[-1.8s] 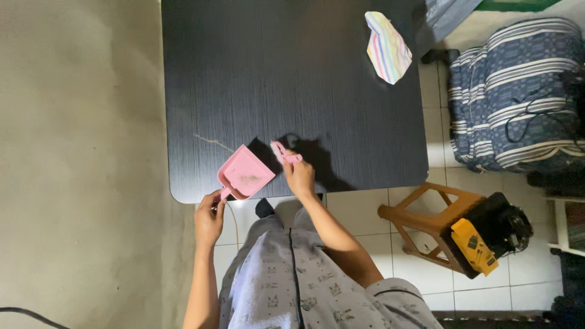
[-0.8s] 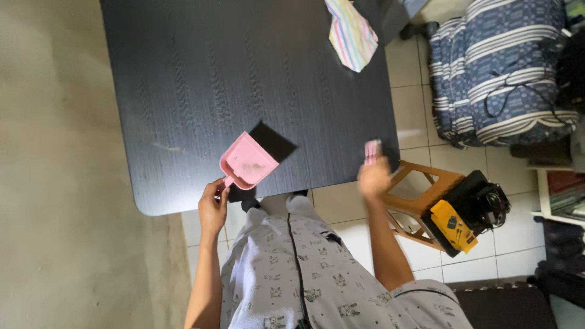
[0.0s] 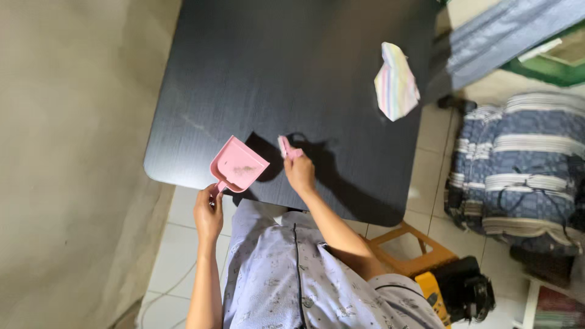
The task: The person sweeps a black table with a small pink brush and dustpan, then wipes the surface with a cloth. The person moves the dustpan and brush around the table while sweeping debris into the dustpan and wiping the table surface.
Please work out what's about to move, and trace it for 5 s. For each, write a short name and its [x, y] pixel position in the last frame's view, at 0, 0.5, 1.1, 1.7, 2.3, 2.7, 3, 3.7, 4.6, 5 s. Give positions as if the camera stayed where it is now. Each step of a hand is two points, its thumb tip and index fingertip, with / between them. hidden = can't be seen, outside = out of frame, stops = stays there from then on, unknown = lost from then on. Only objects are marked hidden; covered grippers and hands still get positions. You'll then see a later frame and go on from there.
small pink dustpan: [238, 165] [201, 148] [176, 123] [166, 110] [158, 108] [151, 114] [147, 119] [190, 63] [135, 116] [131, 142]
small pink hand brush: [287, 148] [273, 128] [237, 100] [216, 84] [187, 70] [189, 28] [178, 94] [246, 20] [179, 99] [175, 67]
left hand: [221, 193]/[217, 186] [183, 177]/[179, 170] [155, 150]/[151, 141] [150, 139]/[145, 132] [145, 136]/[139, 131] [139, 142]/[134, 137] [136, 147]/[130, 142] [173, 89]/[166, 81] [128, 146]/[122, 141] [125, 174]/[120, 169]
right hand: [287, 158]/[290, 155] [273, 139]/[278, 134] [241, 112]/[248, 106] [222, 94]/[226, 87] [196, 77]/[198, 66] [197, 37]/[196, 26] [190, 92]/[182, 86] [254, 30]/[254, 24] [187, 107]/[179, 99] [186, 71]/[177, 66]

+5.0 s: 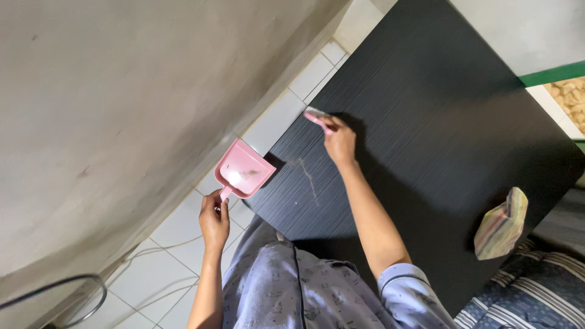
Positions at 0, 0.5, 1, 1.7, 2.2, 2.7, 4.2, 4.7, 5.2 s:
small pink dustpan: [243, 170] [236, 194] [242, 216] [233, 237] [236, 242] [237, 242] [255, 247] [268, 241] [268, 242]
small pink hand brush: [319, 119] [297, 164] [291, 191] [275, 207] [254, 205] [297, 219] [290, 226] [325, 178] [279, 241]
left hand: [226, 201]/[222, 192] [218, 224]/[215, 215] [228, 250]/[223, 240] [221, 270]/[217, 262] [224, 275]/[219, 267] [224, 275]/[219, 266] [238, 273]/[234, 267] [255, 261]/[250, 255] [255, 262]/[251, 257]
right hand: [326, 128]/[322, 119] [308, 167]/[299, 161] [302, 194]/[290, 194] [289, 212]/[274, 213] [268, 206]/[250, 206] [305, 223]/[296, 218] [294, 228]/[293, 221] [330, 183]/[328, 174] [289, 251]/[279, 243]

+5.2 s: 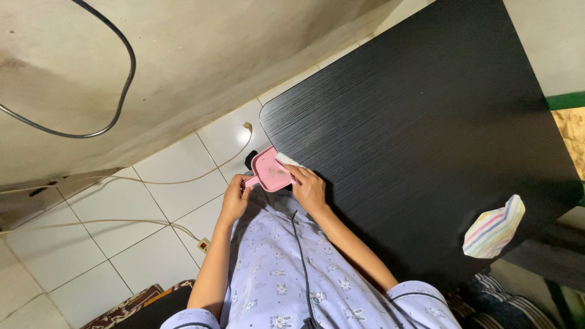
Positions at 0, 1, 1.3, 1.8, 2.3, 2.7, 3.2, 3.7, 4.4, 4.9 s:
small pink hand brush: [287, 163] [292, 166] [315, 138] [337, 122] [317, 145] [294, 176] [325, 160] [341, 140] [296, 154] [329, 153]
right hand: [294, 177]/[287, 164] [301, 176]/[291, 162] [317, 154]/[314, 133] [337, 138]/[338, 116] [325, 157]/[322, 137] [299, 192]/[293, 171] [325, 174]/[325, 154] [340, 154]/[340, 134] [301, 165]/[295, 147] [330, 168]/[329, 145]

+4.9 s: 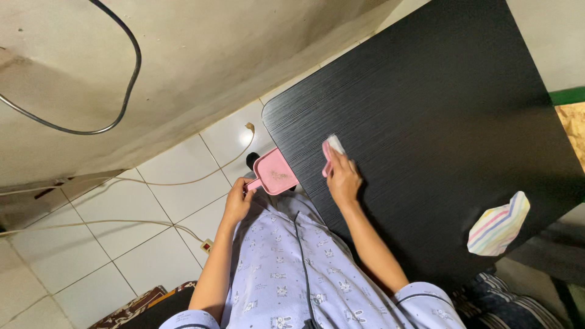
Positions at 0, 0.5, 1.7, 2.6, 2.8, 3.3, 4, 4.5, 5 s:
small pink dustpan: [274, 173] [274, 172] [256, 170] [347, 124] [342, 127] [340, 128] [304, 140] [266, 164] [274, 171]
small pink hand brush: [331, 151] [326, 131] [376, 137] [343, 133] [410, 132] [388, 135] [395, 117] [380, 123] [357, 127]
left hand: [254, 188]/[252, 181] [255, 189]/[253, 182] [235, 189]/[233, 184] [319, 131]/[319, 125] [312, 132]/[314, 125] [311, 131]/[313, 123] [275, 153]/[274, 144] [241, 185]/[241, 177] [255, 187]/[253, 182]
right hand: [333, 166]/[331, 143] [328, 145]/[325, 123] [372, 146]/[374, 135] [350, 146]/[354, 125] [407, 143]/[414, 133] [388, 152]/[396, 133] [395, 130]/[399, 113] [378, 135]/[381, 119] [358, 135]/[358, 122]

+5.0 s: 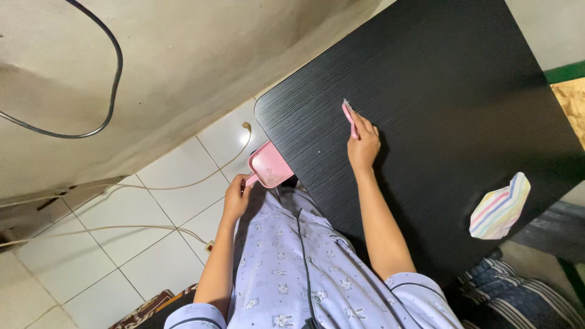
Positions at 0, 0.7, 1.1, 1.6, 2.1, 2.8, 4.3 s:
small pink dustpan: [270, 166] [272, 166] [265, 164] [262, 163] [257, 146] [251, 141] [296, 207]
small pink hand brush: [349, 116] [307, 128] [270, 166] [268, 165] [275, 123] [255, 141] [374, 187]
left hand: [251, 184]/[249, 179] [255, 183]/[252, 175] [252, 183]/[249, 177] [250, 182]/[247, 176] [240, 163]/[237, 157] [239, 159]/[237, 152] [272, 217]/[272, 210]
right hand: [351, 125]/[350, 111] [317, 141]/[310, 122] [284, 182]/[271, 160] [283, 174]/[270, 153] [284, 139]/[274, 117] [271, 154]/[258, 133] [375, 198]/[378, 181]

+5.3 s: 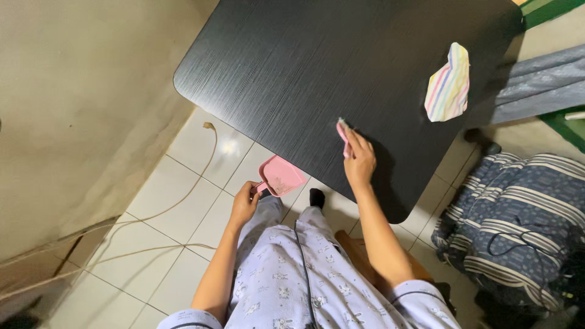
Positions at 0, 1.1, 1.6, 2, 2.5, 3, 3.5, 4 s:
small pink dustpan: [281, 176] [324, 200] [333, 205] [343, 216] [340, 235] [367, 208] [389, 184] [400, 164]
small pink hand brush: [344, 134] [358, 176] [354, 200] [372, 215] [395, 226] [436, 186] [417, 185] [416, 168]
left hand: [260, 193]/[258, 186] [310, 220]/[306, 215] [317, 224]/[314, 219] [326, 229]/[323, 223] [314, 249]/[312, 241] [343, 227]/[340, 221] [374, 205]/[371, 200] [386, 183]/[386, 179]
right hand: [348, 147]/[346, 129] [366, 183]/[361, 172] [365, 209]/[358, 198] [373, 228]/[369, 214] [397, 232]/[399, 224] [436, 191]/[439, 182] [425, 186]/[421, 178] [425, 169]/[419, 159]

